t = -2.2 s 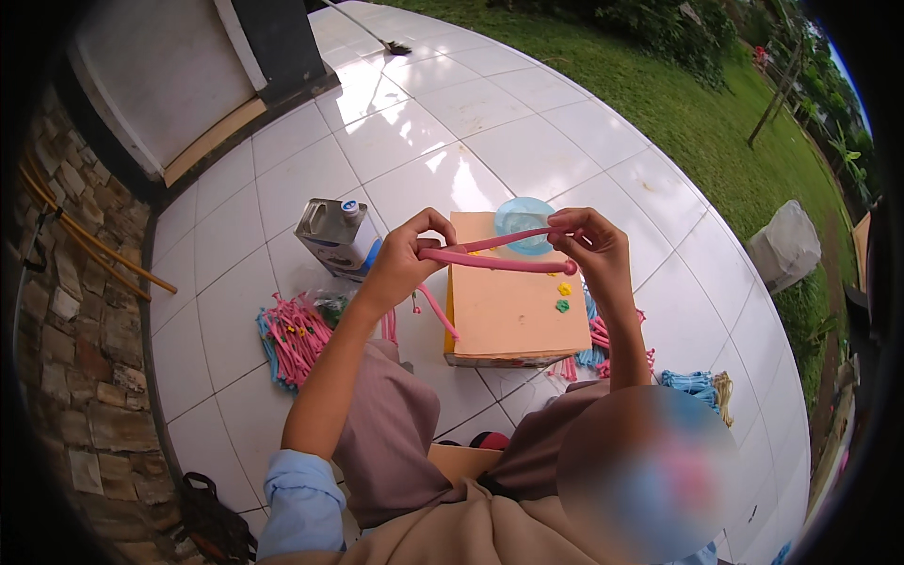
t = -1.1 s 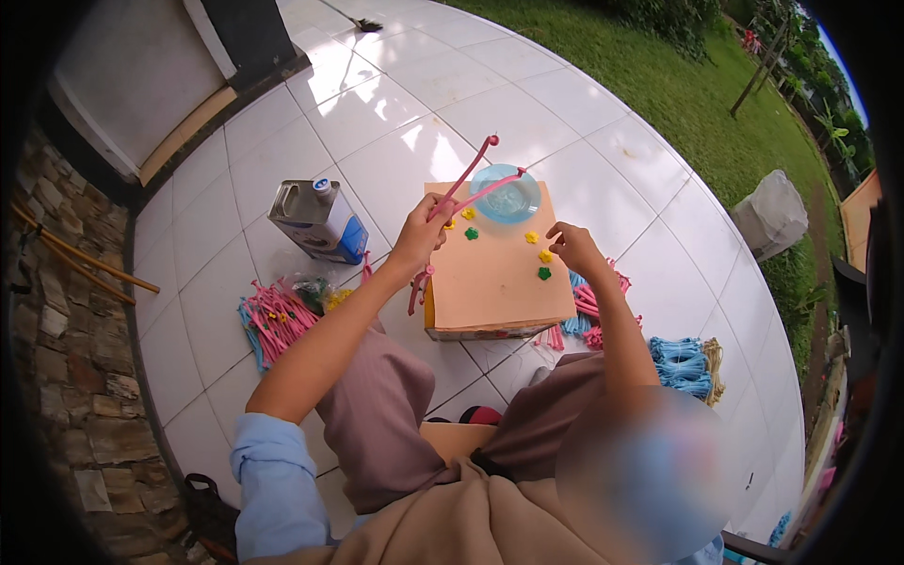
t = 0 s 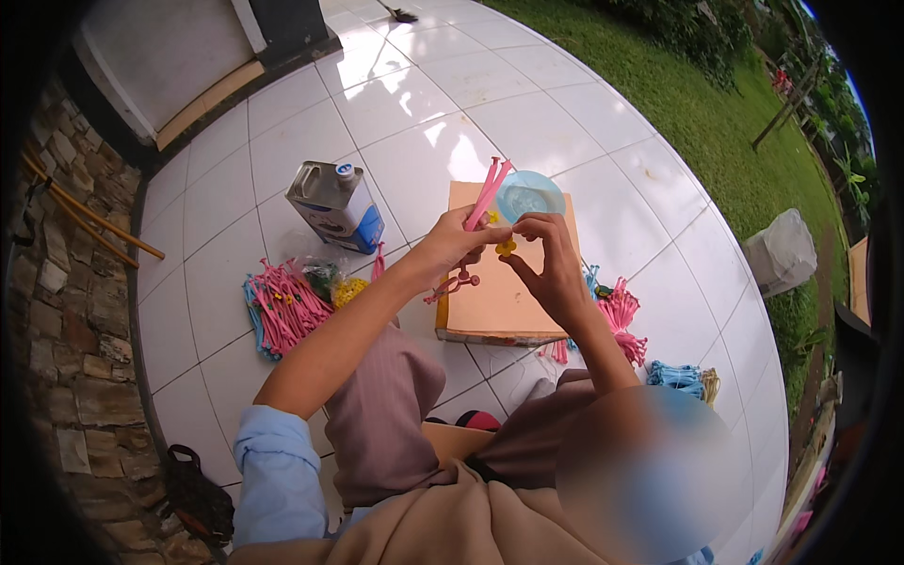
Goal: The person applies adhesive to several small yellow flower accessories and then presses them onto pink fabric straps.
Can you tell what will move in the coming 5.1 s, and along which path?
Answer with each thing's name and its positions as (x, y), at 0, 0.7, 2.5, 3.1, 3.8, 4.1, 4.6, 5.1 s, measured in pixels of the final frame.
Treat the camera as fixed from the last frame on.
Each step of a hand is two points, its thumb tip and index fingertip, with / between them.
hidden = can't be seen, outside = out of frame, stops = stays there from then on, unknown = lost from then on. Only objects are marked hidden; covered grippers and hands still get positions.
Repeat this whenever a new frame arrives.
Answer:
pink sandal strap: (468, 230) (488, 240) (455, 206) (469, 226) (482, 222) (486, 221) stops
small yellow flower: (506, 247) (552, 208) (574, 197) (582, 197) (536, 213) stops
left hand: (512, 230)/(486, 229) (513, 227)/(498, 221) (480, 203)/(448, 212) (496, 227)/(453, 227) (506, 223)/(477, 235) (512, 221)/(486, 234) (514, 222)/(502, 229) (515, 225)/(507, 229)
right hand: (508, 258)/(519, 225) (555, 210)/(588, 195) (571, 201)/(610, 186) (578, 203)/(613, 189) (540, 215)/(550, 202) (535, 216)/(571, 196) stops

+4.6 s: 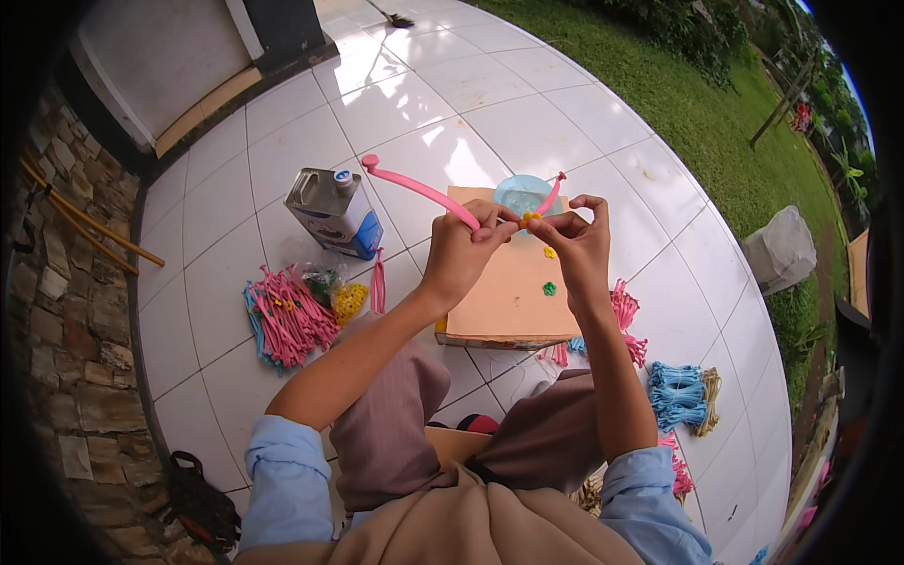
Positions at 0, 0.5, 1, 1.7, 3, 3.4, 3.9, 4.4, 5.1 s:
pink sandal strap: (487, 229) (489, 230) (483, 234) (482, 239) (483, 228) (475, 228) (477, 232) (467, 235) (485, 243)
small yellow flower: (531, 219) (533, 220) (531, 226) (514, 243) (526, 207) (511, 207) (514, 211) (495, 208) (518, 220)
left hand: (511, 227)/(499, 234) (512, 229)/(504, 233) (513, 237)/(485, 248) (503, 243)/(476, 245) (509, 223)/(477, 233) (508, 222)/(476, 219) (506, 215)/(505, 213) (485, 205)/(488, 214) (507, 220)/(512, 229)
right hand: (531, 219)/(568, 203) (533, 221)/(569, 202) (530, 228)/(568, 203) (516, 241)/(522, 204) (518, 214)/(516, 208) (515, 221)/(523, 207) (517, 219)/(534, 213) (547, 200)/(562, 202) (534, 207)/(564, 194)

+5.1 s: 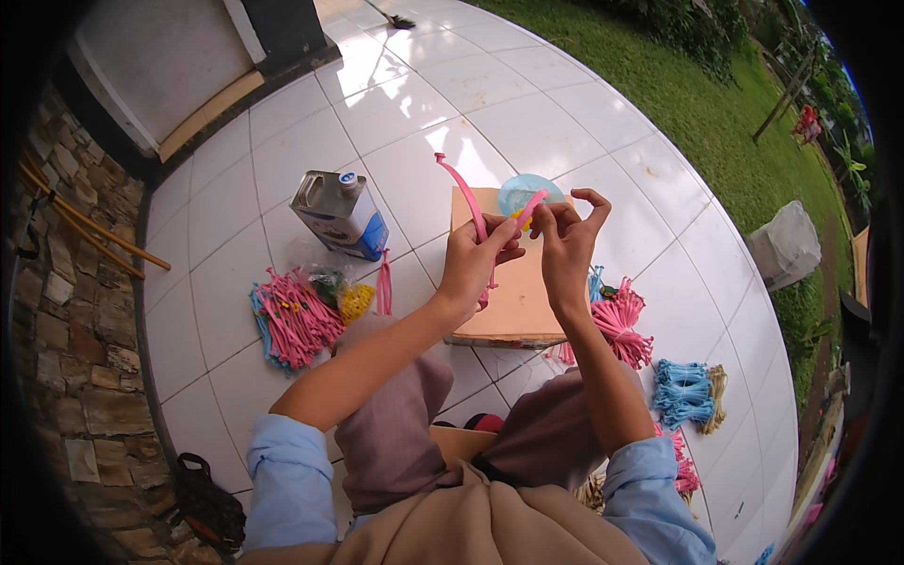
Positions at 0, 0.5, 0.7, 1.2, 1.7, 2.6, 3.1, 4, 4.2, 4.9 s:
pink sandal strap: (490, 243) (489, 242) (489, 242) (483, 239) (484, 238) (485, 239) (436, 215) (281, 252) (281, 282) (284, 310)
small yellow flower: (523, 219) (517, 211) (518, 214) (506, 209) (511, 211) (514, 213) (473, 189) (307, 234) (295, 271) (284, 304)
left hand: (512, 219)/(517, 228) (509, 213)/(514, 222) (506, 214)/(510, 223) (497, 209)/(502, 217) (498, 211)/(500, 219) (506, 212)/(509, 218) (463, 192)/(459, 185) (284, 263)/(276, 243) (255, 283)/(238, 254) (283, 302)/(281, 298)
right hand: (539, 206)/(569, 193) (521, 210)/(559, 185) (533, 205)/(566, 182) (518, 211)/(563, 179) (527, 212)/(551, 193) (539, 208)/(569, 195) (520, 217)/(540, 224) (324, 196)/(333, 191) (323, 253)/(325, 253) (336, 295)/(327, 282)

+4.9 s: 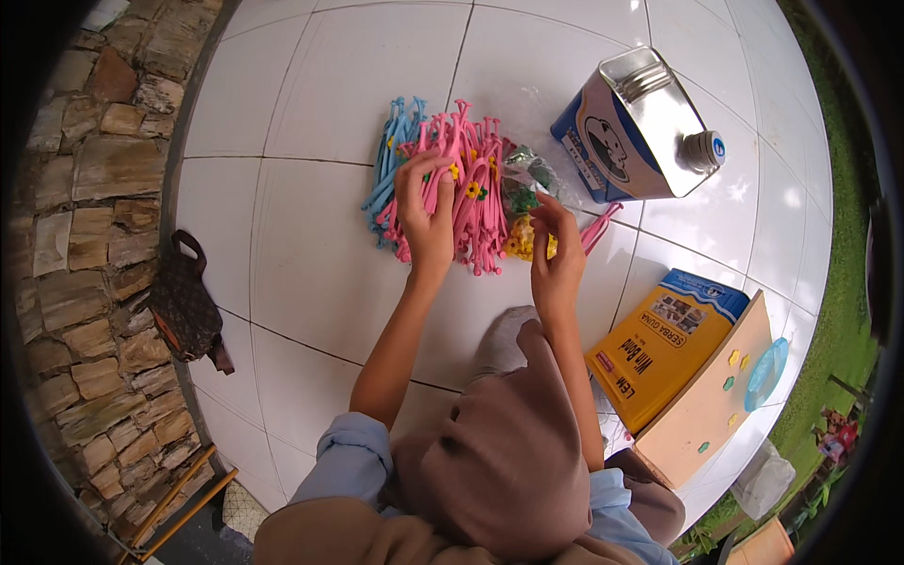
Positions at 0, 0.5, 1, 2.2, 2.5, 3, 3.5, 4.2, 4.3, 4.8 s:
pink sandal strap: (590, 234) (598, 234) (736, 340) (759, 497) (750, 502) (741, 500) (733, 483) (724, 489) (724, 490) (729, 461)
left hand: (457, 176)/(456, 164) (597, 244)/(599, 218) (707, 304)/(754, 281) (763, 498)/(751, 484) (767, 491)/(751, 477) (750, 507)/(751, 491) (767, 488)/(756, 487) (730, 492)/(708, 496) (723, 492)/(706, 493) (733, 488)/(723, 484)
right hand: (539, 224)/(541, 198) (592, 249)/(614, 248) (736, 371)/(783, 335) (752, 546)/(787, 499) (757, 532)/(789, 525) unknown

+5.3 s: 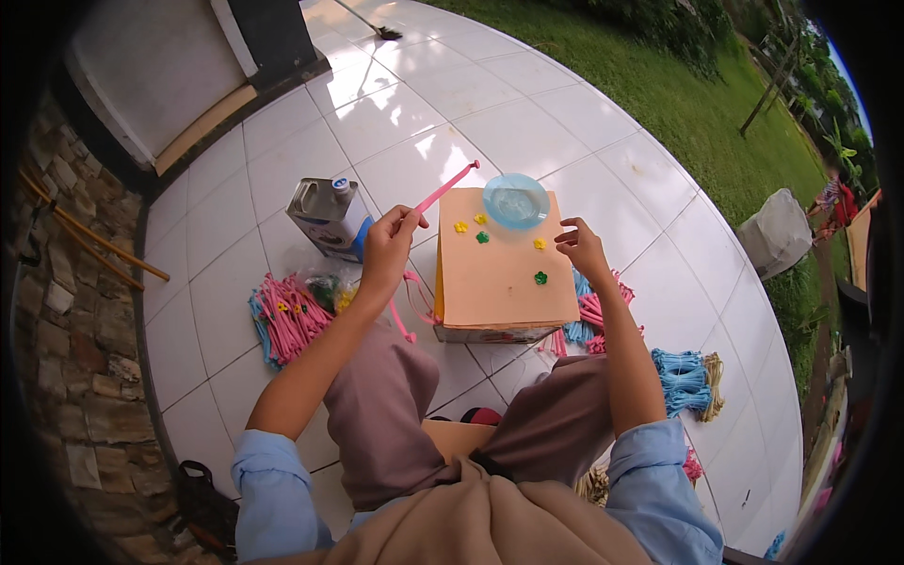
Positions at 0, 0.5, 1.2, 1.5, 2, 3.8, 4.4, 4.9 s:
pink sandal strap: (408, 220) (441, 230) (448, 222) (444, 227) (449, 237) (497, 247) (486, 252) (482, 251)
small yellow flower: (540, 244) (536, 247) (481, 218) (485, 222) (485, 227) (529, 220) (519, 226) (518, 227)
left hand: (415, 211)/(424, 229) (458, 221)/(459, 233) (480, 225)/(459, 231) (482, 228)/(446, 231) (488, 235)/(449, 239) (511, 244)/(517, 241) stops
right hand: (559, 243)/(565, 218) (540, 253)/(545, 217) (498, 242)/(510, 184) (500, 242)/(507, 188) (498, 240)/(516, 194) (538, 234)/(564, 196) (531, 234)/(557, 198) (529, 235)/(551, 204)

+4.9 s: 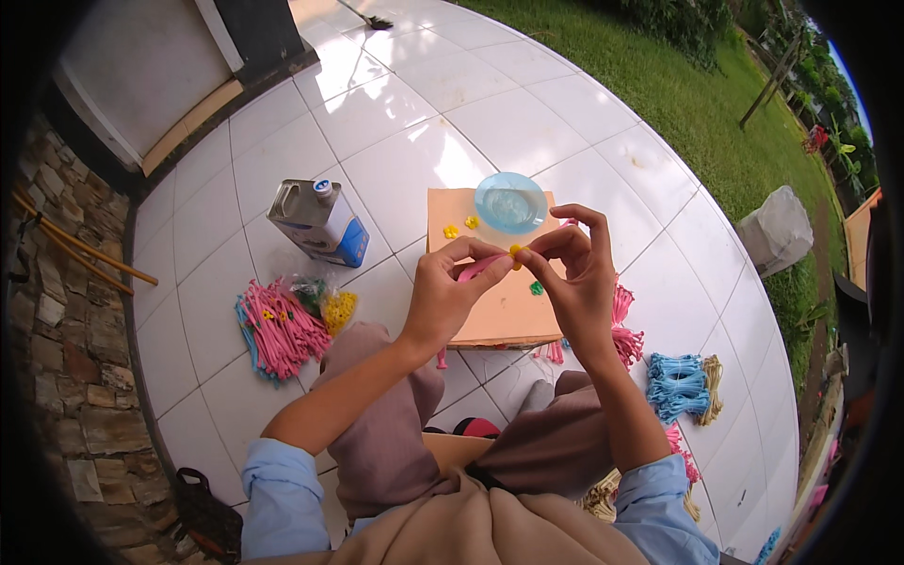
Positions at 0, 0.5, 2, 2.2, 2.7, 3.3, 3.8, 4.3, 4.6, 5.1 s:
pink sandal strap: (473, 268) (476, 276) (441, 255) (442, 254) (454, 254) (456, 260) (446, 255) stops
small yellow flower: (516, 256) (517, 264) (468, 245) (467, 243) (480, 234) (493, 244) (477, 240) (467, 229) (471, 226) (475, 223)
left hand: (508, 260)/(507, 254) (511, 268)/(514, 268) (464, 252)/(467, 259) (463, 250)/(466, 259) (470, 247)/(473, 240) (478, 253)/(485, 245) (465, 252)/(470, 243) (462, 251)/(459, 240) (472, 244)/(467, 234) (470, 226)/(475, 229)
right hand: (527, 252)/(552, 216) (519, 262)/(534, 218) (558, 228)/(586, 177) (556, 224)/(584, 177) (517, 252)/(533, 217) (489, 252)/(518, 215) (484, 238)/(517, 221) (472, 239)/(504, 218) (485, 227)/(515, 212) (489, 218)/(525, 201)

